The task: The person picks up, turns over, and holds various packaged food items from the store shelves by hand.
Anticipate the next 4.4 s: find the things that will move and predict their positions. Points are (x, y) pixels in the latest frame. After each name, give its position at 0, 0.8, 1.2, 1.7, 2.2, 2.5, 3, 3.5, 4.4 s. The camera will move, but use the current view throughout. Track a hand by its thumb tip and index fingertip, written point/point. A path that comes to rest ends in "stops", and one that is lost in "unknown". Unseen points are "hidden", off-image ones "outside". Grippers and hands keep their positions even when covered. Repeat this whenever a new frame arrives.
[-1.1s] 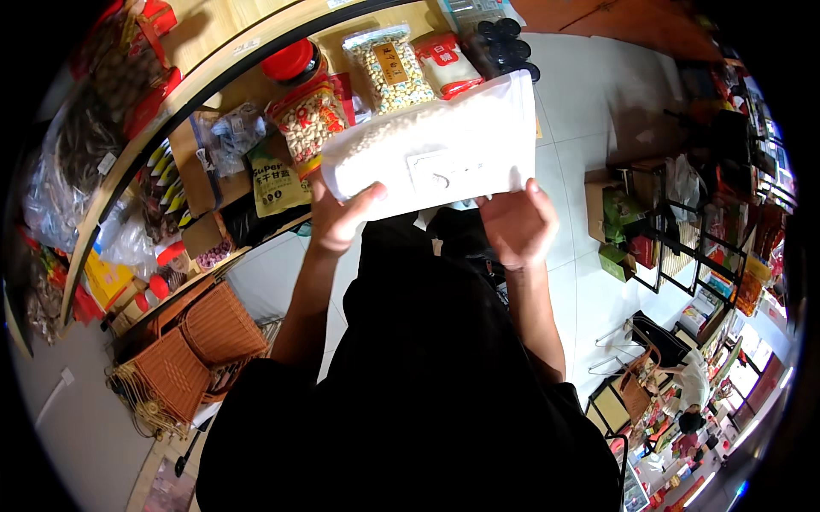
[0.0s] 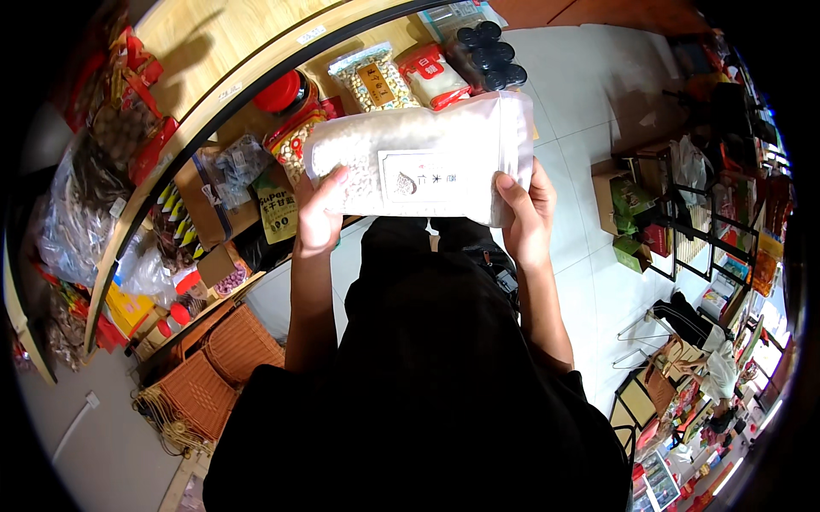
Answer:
translucent white pouch of barley grains: (420, 161) (401, 168) (417, 158) (435, 160) (463, 150) (452, 170) (457, 172) (452, 167) (434, 162)
left hand: (340, 168)/(339, 134) (369, 201)/(344, 124) (408, 208)/(372, 109) (414, 206)/(373, 112) outside outside outside outside outside
right hand: (504, 177)/(497, 161) (475, 199)/(449, 159) (485, 213)/(428, 179) (492, 208)/(444, 180) (521, 195)/(474, 175) (505, 215)/(466, 187) (501, 218)/(471, 189) (496, 206)/(468, 182) (478, 196)/(451, 175)

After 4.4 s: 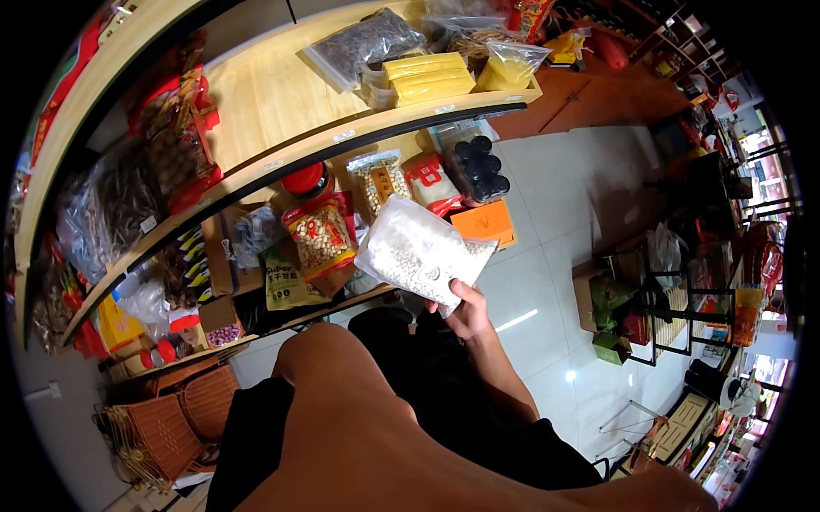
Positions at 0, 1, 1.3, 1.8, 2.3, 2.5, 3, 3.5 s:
translucent white pouch of barley grains: (423, 253) (408, 262) (417, 266) (397, 257) (435, 249) (447, 249) (418, 281) (386, 283)
left hand: outside outside outside outside (230, 484)/(335, 497) (244, 422)/(334, 389) (406, 295)/(412, 265) (384, 281)/(387, 271)
right hand: (455, 283)/(436, 266) (441, 288)/(424, 274) (445, 292)/(430, 274) (427, 283)/(416, 267) (457, 269)/(451, 256) (463, 268)/(460, 255) (441, 275)/(435, 266) (436, 249)/(419, 253)

